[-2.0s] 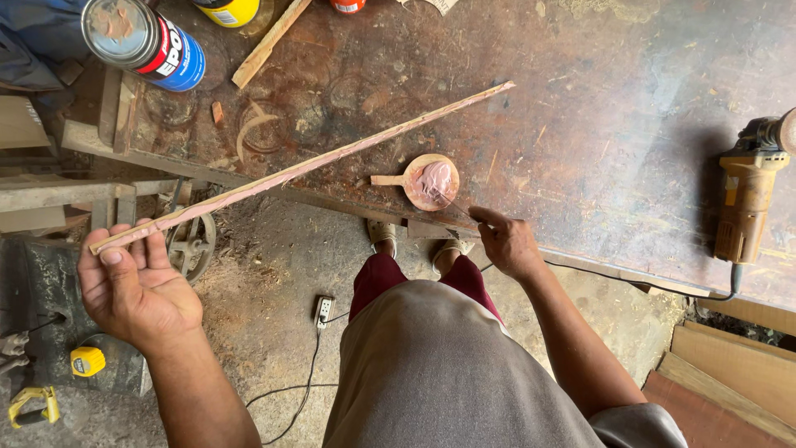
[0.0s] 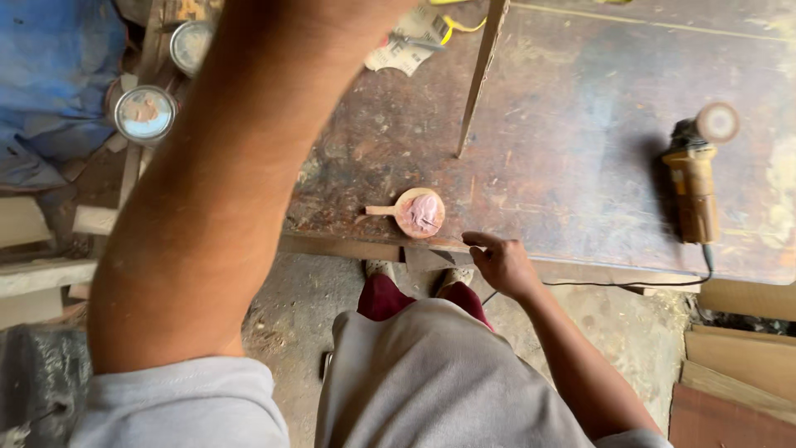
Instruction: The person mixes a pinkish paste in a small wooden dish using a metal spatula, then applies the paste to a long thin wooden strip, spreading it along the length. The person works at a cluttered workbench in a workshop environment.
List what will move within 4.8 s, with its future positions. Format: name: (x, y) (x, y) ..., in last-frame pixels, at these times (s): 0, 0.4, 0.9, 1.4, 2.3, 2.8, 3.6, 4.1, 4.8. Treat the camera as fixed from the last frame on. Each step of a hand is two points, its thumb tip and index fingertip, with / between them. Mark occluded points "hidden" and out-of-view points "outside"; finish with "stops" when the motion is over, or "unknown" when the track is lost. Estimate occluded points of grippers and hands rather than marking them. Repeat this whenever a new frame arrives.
long thin wooden strip: hidden hidden hidden hidden outside (788, 2) (776, 1) outside outside
metal spatula: (458, 238) (457, 246) (452, 246) (709, 169) outside outside outside outside outside
right hand: (474, 245)/(466, 230) (470, 246)/(463, 237) (462, 254)/(457, 241) (711, 217)/(742, 181) outside outside outside outside unknown

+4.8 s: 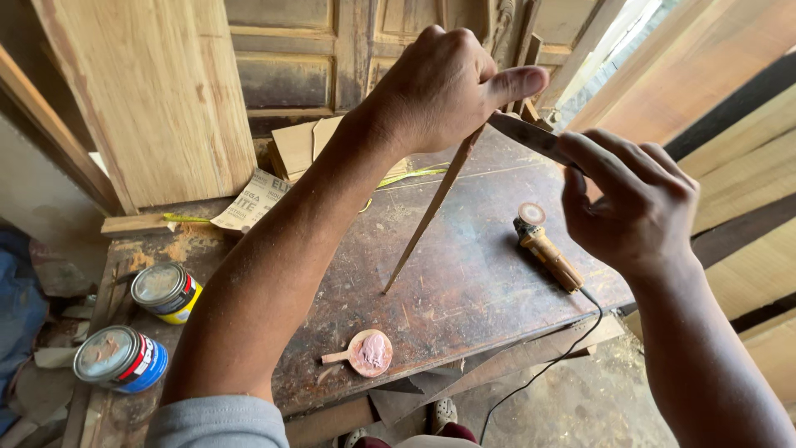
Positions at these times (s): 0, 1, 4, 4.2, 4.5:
long thin wooden strip: (453, 172) (449, 169) hidden (412, 146) (414, 150)
metal spatula: (553, 147) (521, 178) (434, 334) (466, 234) (483, 168)
left hand: (534, 86)/(469, 119) (522, 83)/(478, 101) unknown
right hand: (574, 161)/(560, 148) (542, 181)/(528, 165) (443, 321)/(433, 319) (489, 243)/(476, 229) (501, 183)/(493, 166)

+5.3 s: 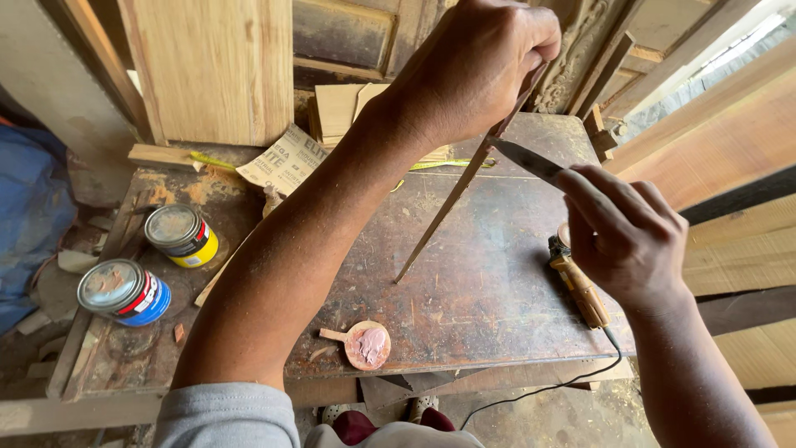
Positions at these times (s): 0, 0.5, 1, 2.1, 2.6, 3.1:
metal spatula: (551, 173) (530, 210) (536, 208) (420, 343) (391, 370) (430, 338)
left hand: (540, 49)/(529, 62) (553, 27)/(536, 69) (557, 49)/(541, 73) unknown
right hand: (570, 191)/(561, 179) (551, 223)/(541, 204) (543, 220)/(541, 192) (430, 342)/(422, 331) (399, 375)/(394, 359) (447, 346)/(436, 332)

